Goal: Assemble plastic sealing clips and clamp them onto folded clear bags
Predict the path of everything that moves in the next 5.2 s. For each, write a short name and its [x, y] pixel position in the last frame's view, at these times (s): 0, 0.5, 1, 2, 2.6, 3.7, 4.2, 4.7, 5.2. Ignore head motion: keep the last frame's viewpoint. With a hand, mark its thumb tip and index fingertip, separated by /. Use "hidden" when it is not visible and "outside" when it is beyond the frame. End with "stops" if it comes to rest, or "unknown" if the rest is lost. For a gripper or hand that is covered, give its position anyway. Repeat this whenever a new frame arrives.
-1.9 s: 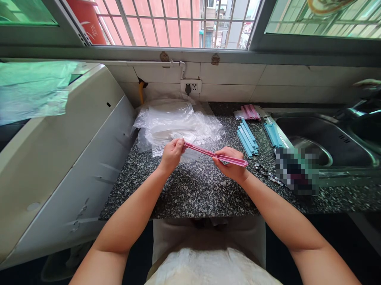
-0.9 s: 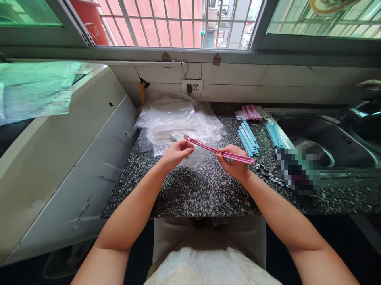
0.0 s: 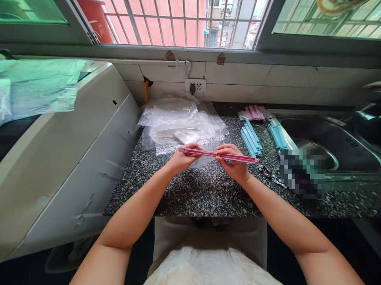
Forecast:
pink sealing clip: [217, 155] [216, 156] [216, 156] [220, 151] [228, 145] [218, 153] stops
small clear plastic bag: [202, 160] [203, 161] [203, 161] [206, 158] [205, 149] [202, 160] stops
left hand: [204, 156]/[201, 155] [203, 155]/[203, 153] [202, 154]/[202, 154] [205, 152]/[202, 155] [199, 144]/[195, 151] [202, 144]/[198, 153] [202, 145]/[199, 148] stops
right hand: [216, 156]/[217, 155] [215, 157]/[216, 157] [215, 157]/[216, 158] [219, 153]/[220, 154] [227, 146]/[228, 146] [216, 155]/[218, 155] [216, 155]/[217, 155] [215, 156]/[216, 156] [217, 155]/[216, 152]

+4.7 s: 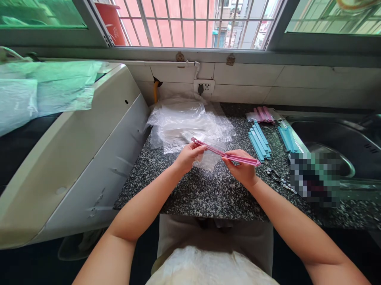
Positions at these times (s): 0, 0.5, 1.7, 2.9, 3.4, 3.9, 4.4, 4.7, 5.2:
pink sealing clip: [224, 154] [224, 153] [223, 152] [215, 150] [215, 151] [215, 152] stops
left hand: [208, 146]/[204, 148] [209, 147]/[205, 150] [209, 147]/[204, 149] [211, 149]/[208, 150] [212, 151]/[209, 151] [212, 150]/[208, 150] [213, 154]/[208, 154] [212, 154]/[207, 156] [211, 154]/[206, 160]

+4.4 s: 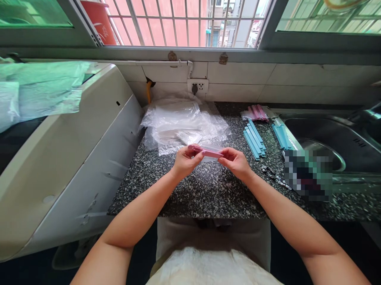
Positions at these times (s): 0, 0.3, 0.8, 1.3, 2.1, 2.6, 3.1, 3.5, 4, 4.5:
pink sealing clip: [210, 154] [209, 154] [209, 154] [209, 154] [210, 157] [213, 161] [212, 159] [211, 157] stops
small clear plastic bag: [210, 158] [208, 160] [208, 161] [207, 163] [206, 165] [208, 169] [207, 168] [207, 166] [204, 164] [204, 163]
right hand: [218, 160]/[218, 156] [218, 158]/[218, 157] [218, 159]/[218, 159] [218, 160]/[218, 160] [216, 160]/[216, 157] [216, 157]/[219, 162] [215, 159]/[217, 162] [214, 161]/[217, 163] stops

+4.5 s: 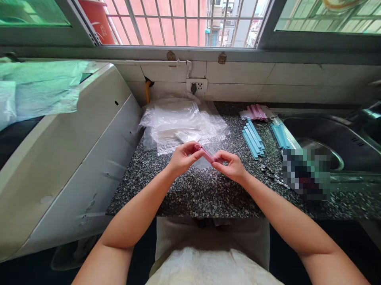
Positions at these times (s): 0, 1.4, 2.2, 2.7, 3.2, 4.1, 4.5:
pink sealing clip: [208, 156] [208, 156] [207, 156] [209, 157] [209, 150] [212, 149] [210, 153]
small clear plastic bag: [203, 162] [202, 163] [203, 162] [203, 163] [206, 157] [210, 157] [207, 160]
right hand: [211, 163]/[214, 164] [211, 163]/[214, 165] [212, 163]/[215, 165] [212, 162]/[217, 166] [215, 158]/[219, 162] [219, 155]/[223, 159] [212, 165]/[216, 162]

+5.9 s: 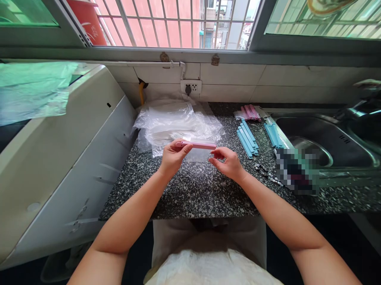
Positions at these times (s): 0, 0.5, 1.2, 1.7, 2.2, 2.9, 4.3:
pink sealing clip: [199, 146] [202, 151] [203, 152] [208, 132] [247, 102] [263, 98] [250, 111]
small clear plastic bag: [198, 154] [201, 159] [203, 159] [209, 148] [243, 114] [258, 104] [246, 113]
left hand: [194, 145]/[188, 151] [201, 152]/[197, 155] [205, 155]/[199, 158] [207, 147]/[202, 151] [243, 126]/[239, 131] [255, 109]/[254, 115] [240, 113]/[239, 118]
right hand: [208, 159]/[210, 155] [212, 157]/[209, 151] [212, 156]/[209, 153] [219, 143]/[216, 142] [256, 116]/[255, 118] [267, 107]/[267, 108] [251, 111]/[254, 113]

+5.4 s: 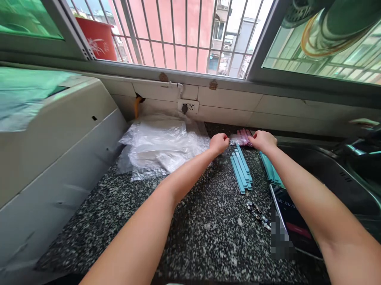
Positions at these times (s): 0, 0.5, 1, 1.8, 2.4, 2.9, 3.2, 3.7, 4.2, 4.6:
large clear zip bag: [167, 143] [167, 143] [164, 141] [177, 157] [185, 200] [168, 208] [161, 220] [149, 242] [170, 228] [182, 210]
left hand: [228, 139]/[228, 141] [166, 154]/[167, 152] [161, 157]/[160, 156] [149, 153]/[144, 137] [151, 148]/[152, 158] [136, 145]/[132, 159] [145, 155]/[130, 171] [153, 165]/[134, 183] [124, 175]/[121, 178] [120, 175]/[121, 177]
right hand: [248, 137]/[251, 140] [190, 140]/[192, 143] [185, 133]/[185, 137] [234, 185]/[232, 191] [256, 210]/[251, 210] [247, 206]/[244, 207] [246, 191]/[247, 181] [208, 191]/[214, 188] [233, 174]/[232, 178] [238, 165]/[237, 167]

